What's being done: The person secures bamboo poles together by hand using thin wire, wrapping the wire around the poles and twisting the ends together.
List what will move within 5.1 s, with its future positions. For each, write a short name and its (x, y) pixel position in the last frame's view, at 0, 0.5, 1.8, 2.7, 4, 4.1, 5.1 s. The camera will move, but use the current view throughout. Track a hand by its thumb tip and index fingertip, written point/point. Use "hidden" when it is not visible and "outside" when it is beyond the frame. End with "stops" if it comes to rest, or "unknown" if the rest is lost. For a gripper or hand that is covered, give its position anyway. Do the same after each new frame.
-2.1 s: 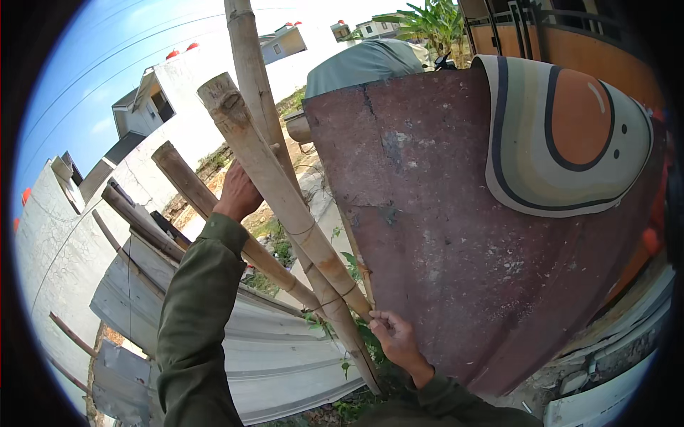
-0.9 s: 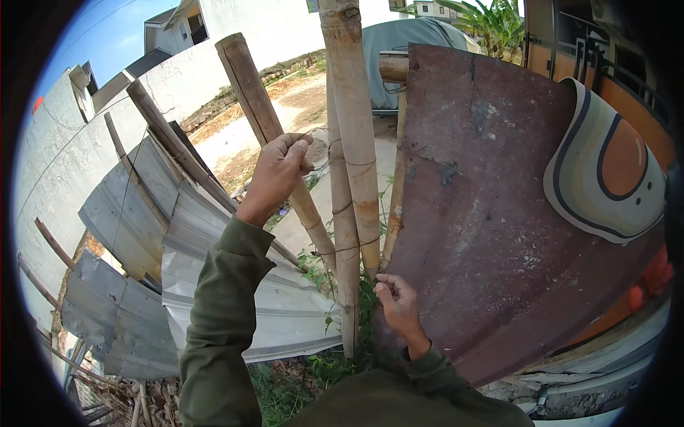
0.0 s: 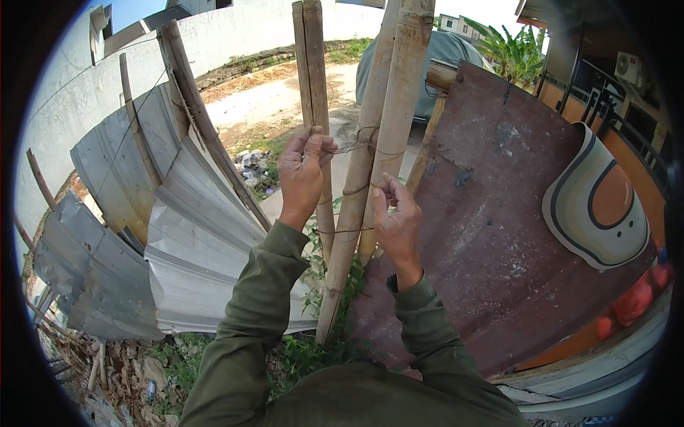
thin wire: (342, 148) (356, 93) (369, 91) (379, 136) (335, 192) (343, 181) (362, 177)
left hand: (313, 136)/(317, 130) (357, 100)/(356, 97) (383, 147)/(391, 138) (381, 154)/(378, 160) (309, 189)/(329, 191) (332, 176)/(346, 187) (364, 162)/(360, 170)
right hand: (379, 193)/(386, 178) (375, 148)/(389, 127) (372, 115)/(374, 110) (384, 116)/(389, 113) (356, 198)/(351, 190) (357, 196)/(346, 187) (353, 220)/(352, 196)

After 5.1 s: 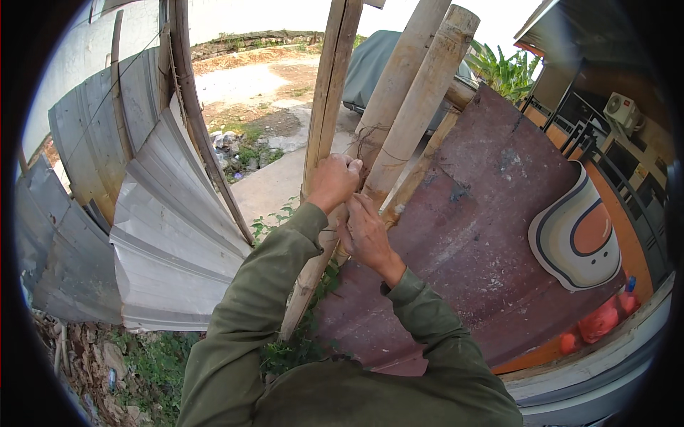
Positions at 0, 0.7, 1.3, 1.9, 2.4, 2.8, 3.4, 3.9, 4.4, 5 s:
thin wire: (356, 177) (355, 192) (332, 250) (305, 247) (298, 238) (280, 217) (283, 228) (284, 237) (295, 228) (300, 205)
silver and black corrugated metal sheet: (176, 235) (176, 235) (176, 235) (176, 235) (176, 235) (176, 235) (203, 215) (226, 200) (233, 194) (239, 191)
left hand: (359, 162)/(352, 169) (355, 153)/(346, 164) (324, 232)/(327, 245) (302, 244)/(308, 248) (293, 274)/(276, 253) (168, 323)/(148, 324) (233, 273)/(223, 263) (266, 249)/(261, 228) (269, 238)/(272, 220) (280, 219)/(286, 204)
right hand: (342, 220)/(346, 196) (349, 213)/(355, 196) (346, 242)/(349, 235) (313, 248)/(317, 243) (319, 247)/(316, 241) (304, 234)/(289, 223) (301, 235)/(287, 228) (291, 239)/(297, 234) (298, 234)/(304, 231) (314, 218)/(307, 206)

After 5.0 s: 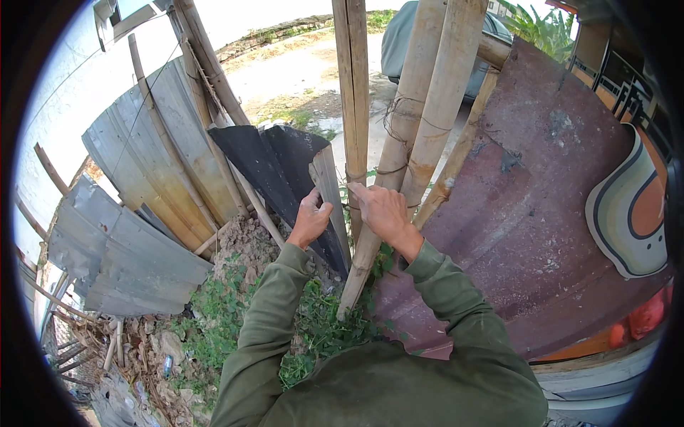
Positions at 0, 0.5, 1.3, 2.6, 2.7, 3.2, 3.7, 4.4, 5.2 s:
thin wire: (346, 186) (348, 189) (341, 186) (328, 175) stops
right hand: (362, 197)/(355, 186) (365, 198)/(358, 188) (358, 199)/(350, 192) (336, 185)/(331, 173) (335, 188)/(329, 174) (337, 187)/(329, 172) (335, 189)/(331, 173) (333, 185)/(329, 174) (328, 187)/(328, 172)

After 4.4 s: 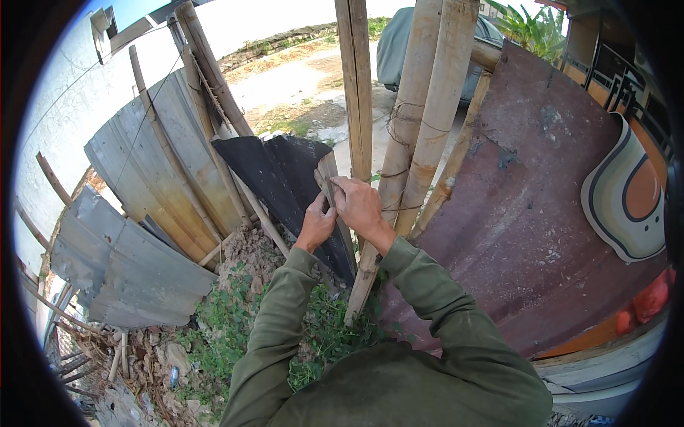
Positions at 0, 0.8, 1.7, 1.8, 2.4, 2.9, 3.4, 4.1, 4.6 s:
right hand: (339, 190)/(335, 180) (334, 192)/(333, 178) (329, 186)/(331, 181) (328, 186)/(330, 182) (325, 187)/(326, 182) (325, 187)/(328, 186) (327, 186)/(328, 181) (325, 184)/(326, 180) (330, 181)/(336, 180)

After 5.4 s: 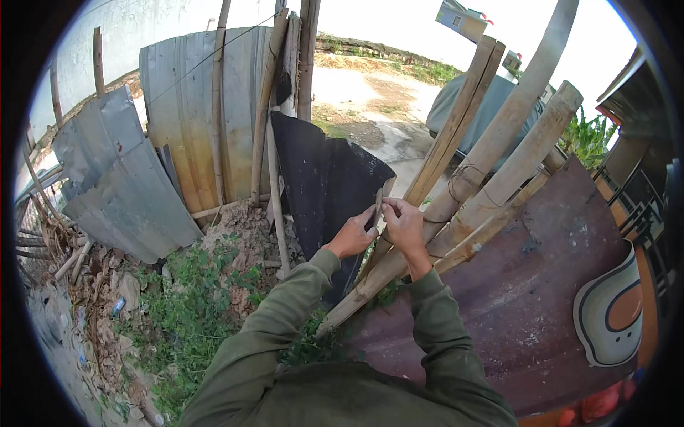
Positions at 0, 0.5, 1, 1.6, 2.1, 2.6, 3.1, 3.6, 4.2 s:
left hand: (376, 228)/(376, 204) (374, 228)/(375, 203) (368, 227)/(372, 206) (367, 227)/(373, 205) (364, 227)/(371, 207) (363, 228)/(370, 208) (362, 228)/(369, 207) (364, 229)/(369, 207) (363, 230)/(351, 193)

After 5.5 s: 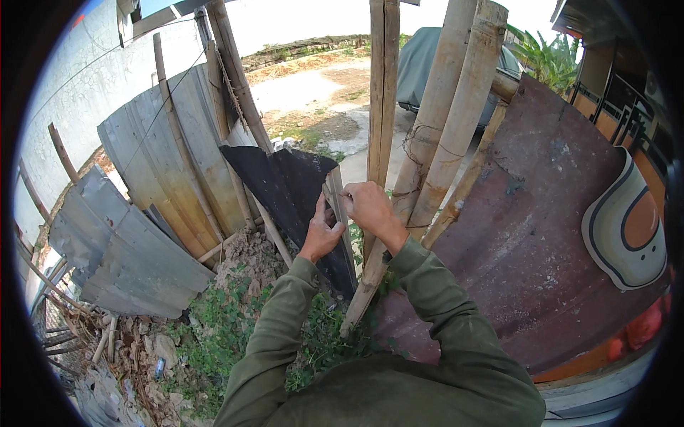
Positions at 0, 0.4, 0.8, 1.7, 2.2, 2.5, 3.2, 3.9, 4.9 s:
left hand: (343, 223)/(324, 189) (341, 224)/(327, 193) (341, 224)/(329, 196) (342, 224)/(315, 194) (341, 223)/(319, 192) (343, 221)/(322, 195) (343, 218)/(338, 200) stops

